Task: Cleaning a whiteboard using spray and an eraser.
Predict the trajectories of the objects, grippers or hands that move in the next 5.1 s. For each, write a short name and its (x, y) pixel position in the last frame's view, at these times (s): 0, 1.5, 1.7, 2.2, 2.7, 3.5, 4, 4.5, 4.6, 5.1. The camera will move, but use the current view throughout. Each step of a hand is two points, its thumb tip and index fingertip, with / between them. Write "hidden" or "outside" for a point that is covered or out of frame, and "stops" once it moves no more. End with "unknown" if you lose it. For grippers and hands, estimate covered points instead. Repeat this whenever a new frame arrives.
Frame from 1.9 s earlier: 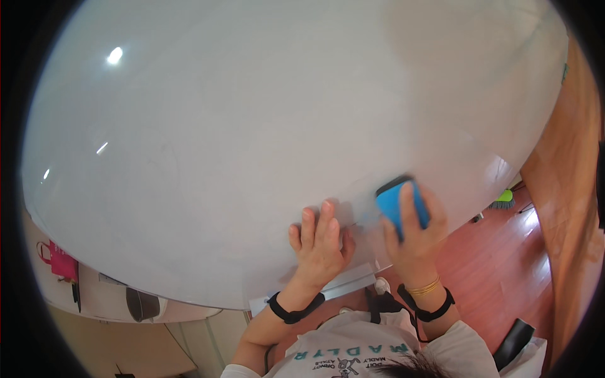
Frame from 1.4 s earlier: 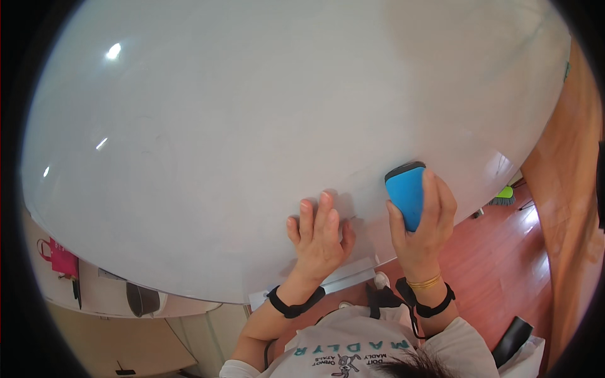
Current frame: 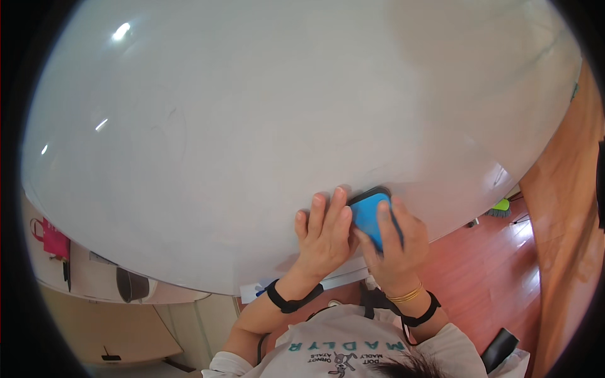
blue whiteboard eraser: (374, 216) (374, 215) (383, 211) (418, 194) (371, 212) (392, 202) (400, 199) (379, 215) (387, 213) (401, 226)
right hand: (372, 221)/(394, 199) (368, 224)/(386, 199) (377, 218)/(399, 196) (402, 201)/(432, 177) (374, 216)/(392, 193) (372, 212)/(391, 190) (378, 213)/(396, 189) (369, 223)/(388, 204) (376, 224)/(395, 202) (387, 232)/(412, 215)

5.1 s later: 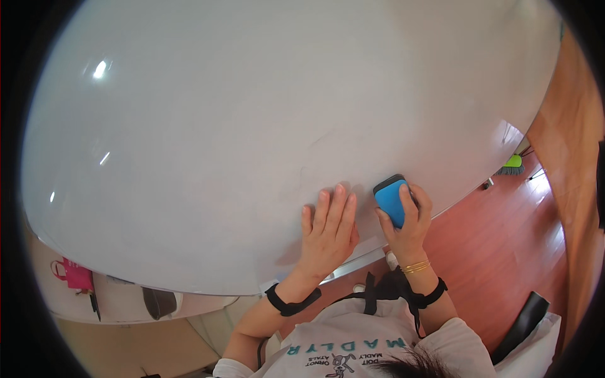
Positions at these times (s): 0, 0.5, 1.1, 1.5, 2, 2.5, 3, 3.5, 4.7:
blue whiteboard eraser: (394, 199) (396, 197) (410, 186) (391, 197) (391, 196) (388, 197) (390, 196) (376, 203) (384, 201)
left hand: (348, 224)/(348, 195) (349, 217)/(353, 195) (348, 215)/(356, 193) (349, 214)/(355, 193) (349, 213)/(345, 194) (348, 215)/(349, 205) (347, 213)/(350, 208) stops
right hand: (381, 208)/(403, 186) (383, 206)/(405, 183) (395, 196)/(420, 170) (383, 208)/(399, 183) (383, 208)/(397, 183) (382, 209)/(396, 184) (383, 207)/(397, 182) (368, 216)/(382, 191) (379, 213)/(389, 187)

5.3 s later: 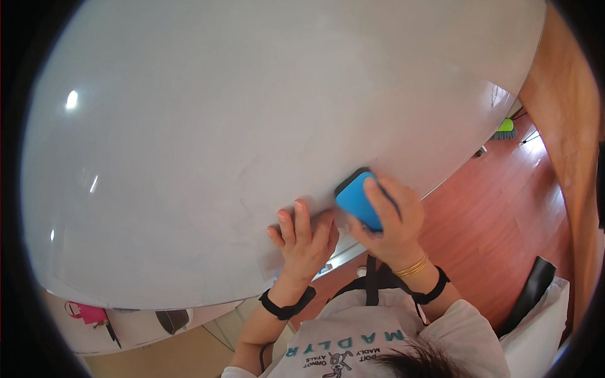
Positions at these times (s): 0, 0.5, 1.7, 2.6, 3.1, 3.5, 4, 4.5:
blue whiteboard eraser: (364, 198) (362, 197) (363, 197) (345, 209) (339, 214) (342, 211) (345, 211) (353, 207)
left hand: (326, 220)/(325, 216) (323, 219)/(324, 217) (324, 217)/(323, 216) (327, 218)/(325, 216) (330, 223)/(318, 204) (322, 228)/(321, 220) stops
right hand: (359, 209)/(369, 183) (359, 208)/(367, 183) (361, 209)/(367, 183) (346, 221)/(346, 198) (341, 226)/(340, 203) (343, 224)/(343, 200) (346, 225)/(345, 199) (352, 220)/(358, 193)

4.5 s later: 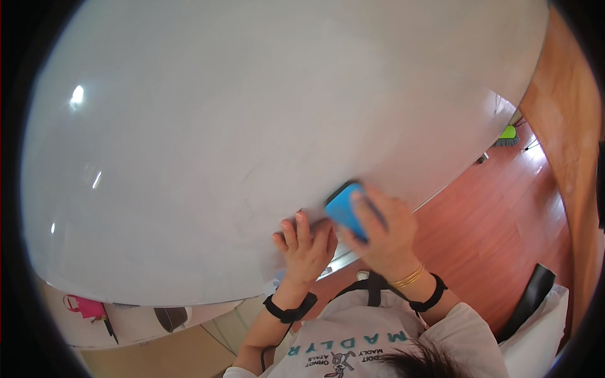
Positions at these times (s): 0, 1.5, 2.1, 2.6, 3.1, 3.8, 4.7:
blue whiteboard eraser: (353, 209) (366, 194) (361, 198) (364, 196) (358, 201) (342, 215) (361, 197)
right hand: (352, 222)/(358, 195) (363, 203)/(371, 178) (358, 211)/(363, 185) (361, 206)/(366, 181) (358, 212)/(361, 188) (344, 226)/(342, 204) (360, 209)/(366, 184)

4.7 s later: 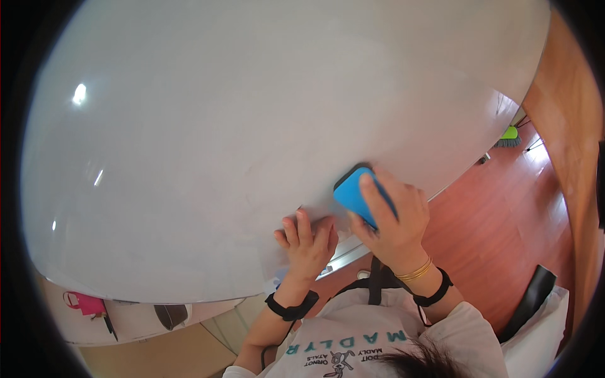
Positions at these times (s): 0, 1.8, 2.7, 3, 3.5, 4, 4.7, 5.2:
blue whiteboard eraser: (362, 194) (354, 206) (370, 189) (371, 186) (382, 181) (351, 201) (389, 183) (394, 178)
left hand: (329, 224)/(327, 219) (335, 223)/(334, 218) (333, 223)/(330, 221) (333, 225)/(332, 219) (334, 222)/(333, 216) (336, 225)/(334, 218) (341, 222)/(341, 215) (349, 217)/(347, 213)
right hand: (360, 205)/(366, 180) (354, 213)/(357, 190) (352, 211)/(358, 185) (364, 197)/(374, 170) (368, 199)/(378, 172) (355, 208)/(361, 185) (374, 192)/(387, 165) (376, 195)/(383, 168)

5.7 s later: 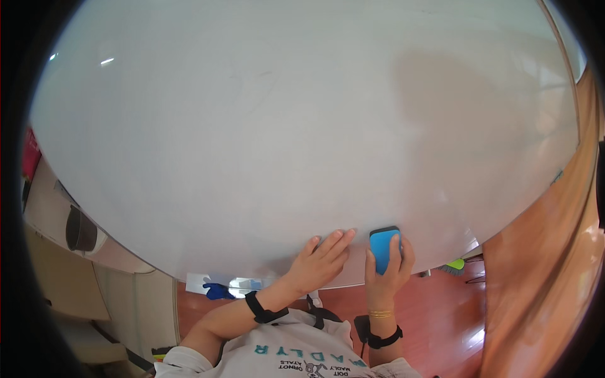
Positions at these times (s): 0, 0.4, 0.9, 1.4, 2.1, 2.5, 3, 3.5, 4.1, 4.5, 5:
blue whiteboard eraser: (386, 249) (385, 236) (377, 246) (384, 237) (330, 241) (344, 240) (310, 249) (313, 245) (313, 246) (346, 244) (340, 246)
left hand: (338, 254)/(341, 250) (338, 253)/(341, 249) (337, 254)/(339, 249) (335, 253)/(338, 248) (297, 264)/(308, 253) (274, 265)/(286, 258) (280, 260)/(292, 254) (285, 261)/(289, 248) (284, 261)/(285, 245) (282, 260)/(283, 252) (280, 259)/(282, 258)
right hand: (371, 249)/(395, 234) (368, 243)/(396, 226) (362, 247)/(387, 232) (368, 240)/(396, 222) (324, 250)/(339, 229) (318, 242)/(350, 230) (298, 254)/(322, 238) (310, 252)/(335, 233) (301, 253)/(325, 235) (327, 249)/(360, 235) (316, 253)/(343, 238)

